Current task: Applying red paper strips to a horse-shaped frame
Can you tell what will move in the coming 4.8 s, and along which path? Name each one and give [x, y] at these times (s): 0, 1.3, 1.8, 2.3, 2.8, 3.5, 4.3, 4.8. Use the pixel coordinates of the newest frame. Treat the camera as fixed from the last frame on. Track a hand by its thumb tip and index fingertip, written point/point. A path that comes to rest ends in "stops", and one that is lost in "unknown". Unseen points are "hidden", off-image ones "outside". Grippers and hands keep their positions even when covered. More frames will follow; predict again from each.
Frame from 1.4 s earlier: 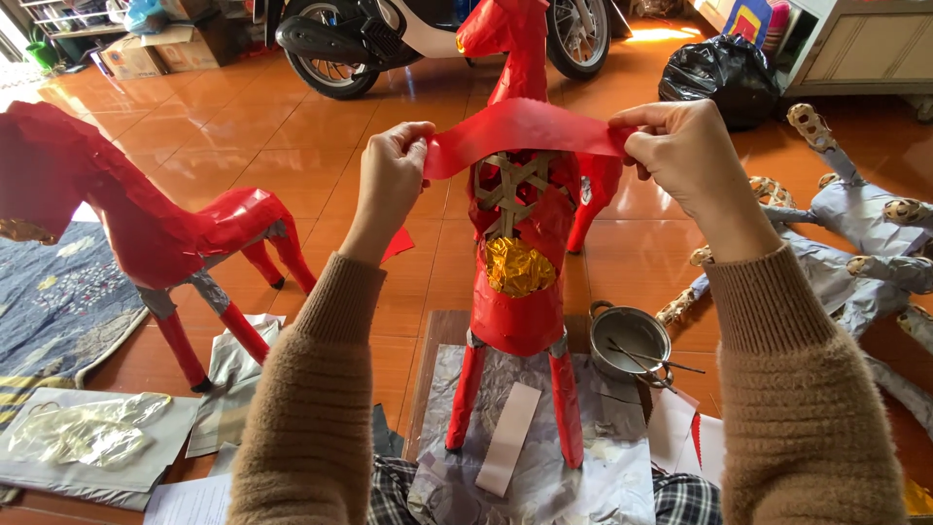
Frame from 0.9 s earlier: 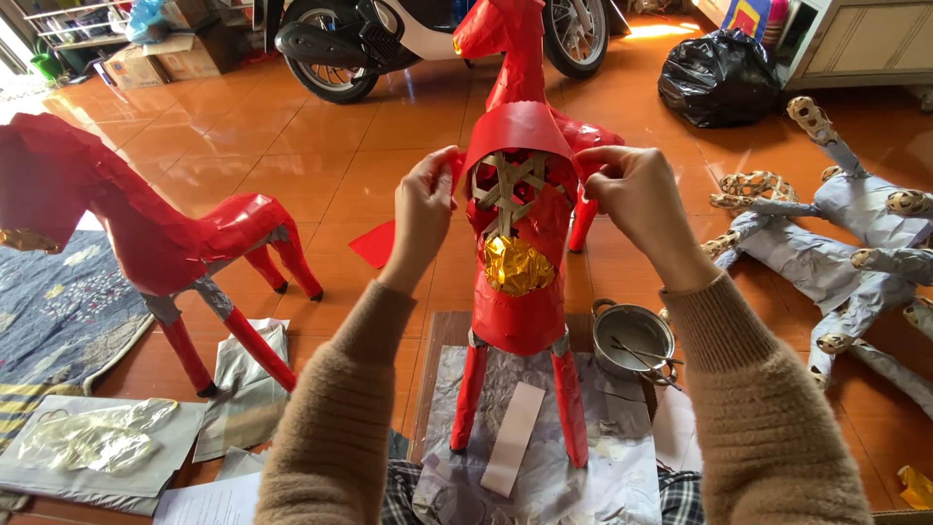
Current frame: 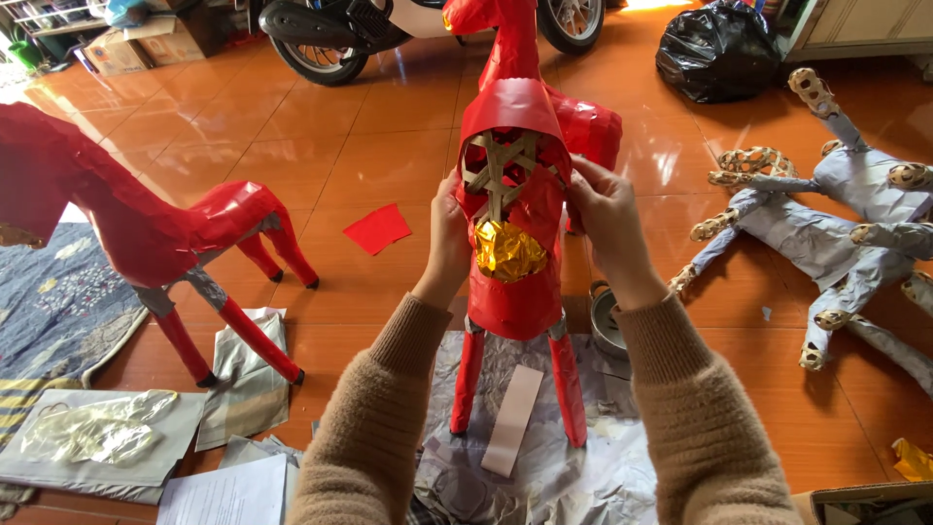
red paper strip: [513, 106] hidden hidden hidden hidden [524, 127] stops
thin dark glue brush: [645, 343] [645, 343] [645, 343] [645, 343] [645, 343] [649, 357] [663, 398] [587, 445]
left hand: [472, 177]/[479, 165] [430, 269]/[430, 245] [519, 466]/[491, 449] [528, 465]/[523, 447] [512, 447]/[520, 453] [500, 454]/[506, 451] [518, 455]/[515, 451] [514, 456]/[513, 456]
right hand: [569, 178]/[556, 159] [658, 315]/[638, 274] [602, 439]/[600, 427] [558, 457]/[546, 442] [535, 467]/[519, 448] [643, 381]/[643, 370] [680, 431]/[661, 430] [544, 431]/[529, 419]

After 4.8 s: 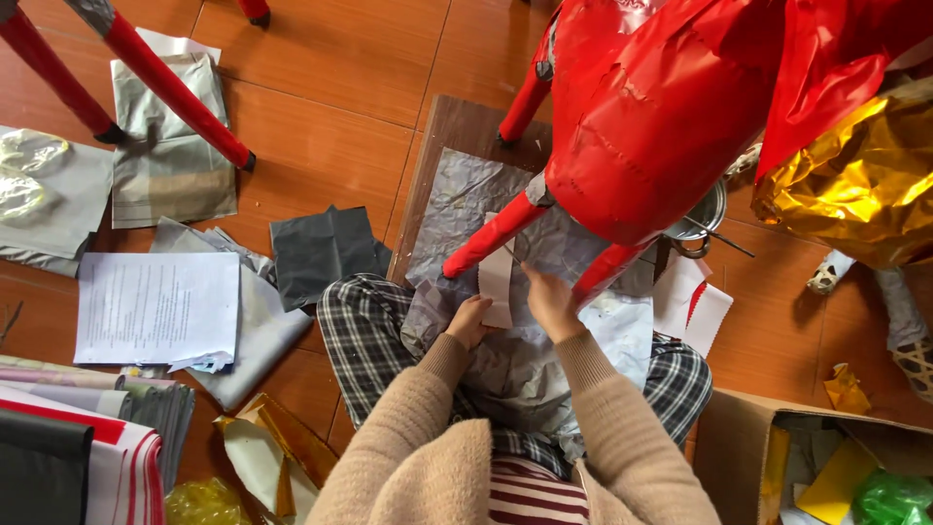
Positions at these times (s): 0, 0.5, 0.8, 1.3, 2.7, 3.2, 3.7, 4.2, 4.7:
red paper strip with white back: [496, 273] [499, 266] [502, 265] [501, 267] [547, 267] [580, 288] outside outside outside
thin dark glue brush: [604, 329] [514, 343] [541, 308] [533, 242] hidden [910, 333] [910, 333] [910, 333] hidden
left hand: [496, 295]/[492, 291] [491, 291]/[484, 293] [491, 286]/[481, 290] [491, 288]/[485, 289] [535, 263]/[541, 260] [572, 292]/[562, 242] unknown
right hand: [540, 284]/[526, 267] [546, 381]/[532, 365] [561, 349]/[550, 330] [540, 285]/[538, 265] [662, 269]/[664, 251] [687, 303]/[687, 293] unknown

